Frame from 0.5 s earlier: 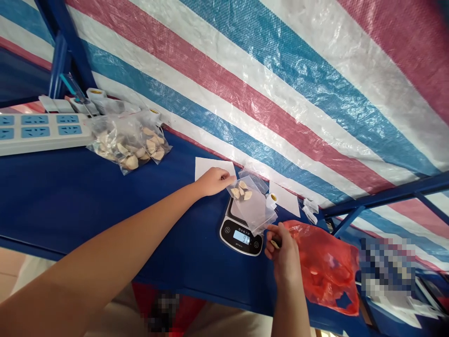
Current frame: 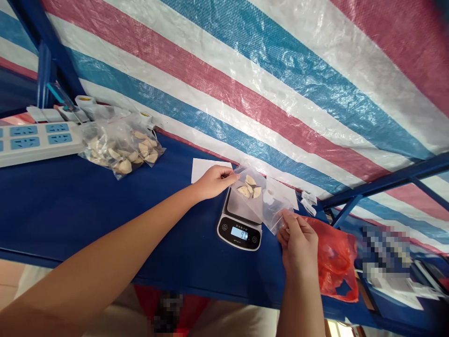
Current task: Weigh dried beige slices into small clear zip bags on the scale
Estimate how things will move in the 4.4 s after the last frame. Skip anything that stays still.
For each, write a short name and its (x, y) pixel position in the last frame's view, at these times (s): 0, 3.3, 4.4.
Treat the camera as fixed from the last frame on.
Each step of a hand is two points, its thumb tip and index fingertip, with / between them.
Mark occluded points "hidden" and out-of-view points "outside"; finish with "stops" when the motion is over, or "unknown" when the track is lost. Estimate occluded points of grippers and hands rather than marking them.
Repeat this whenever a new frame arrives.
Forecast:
clear zip bag of pale beige slices: (248, 190) (132, 155) (132, 155)
small clear zip bag: (276, 210) hidden (265, 260)
left hand: (241, 176)/(227, 186) (221, 168)/(214, 176) (266, 246)/(265, 261)

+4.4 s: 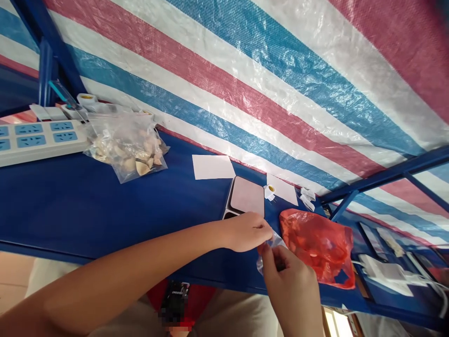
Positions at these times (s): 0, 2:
small clear zip bag: (269, 251) (294, 303)
left hand: (270, 238)/(270, 251) outside/(304, 322)
right hand: (265, 246)/(268, 269) (302, 302)/(302, 312)

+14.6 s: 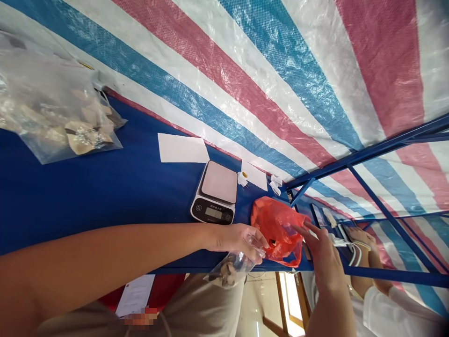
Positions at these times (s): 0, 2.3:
right hand: (322, 227)/(304, 220) (230, 317)/(232, 323)

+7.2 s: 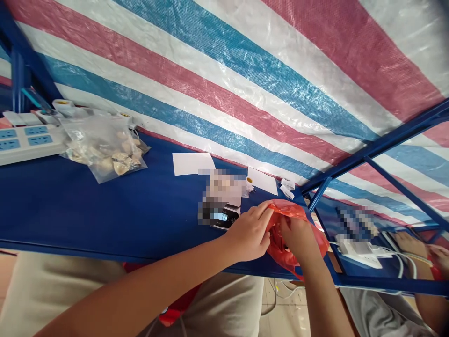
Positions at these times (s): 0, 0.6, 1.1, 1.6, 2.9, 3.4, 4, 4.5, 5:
red plastic bag: (295, 234) (286, 236) (288, 236) (288, 236) (280, 228) (274, 227) (260, 224) stops
brownish dried slice: hidden (314, 237) (236, 188) stops
brownish dried slice: hidden hidden hidden hidden hidden hidden hidden (268, 209) (232, 190)
left hand: (267, 232)/(278, 210) (255, 216)/(264, 218) (185, 162)/(191, 161) (189, 164)/(194, 164) stops
right hand: (285, 219)/(281, 222) (307, 241)/(311, 237) (242, 182)/(241, 188) (322, 239)/(323, 238) (278, 225)/(274, 220) unknown

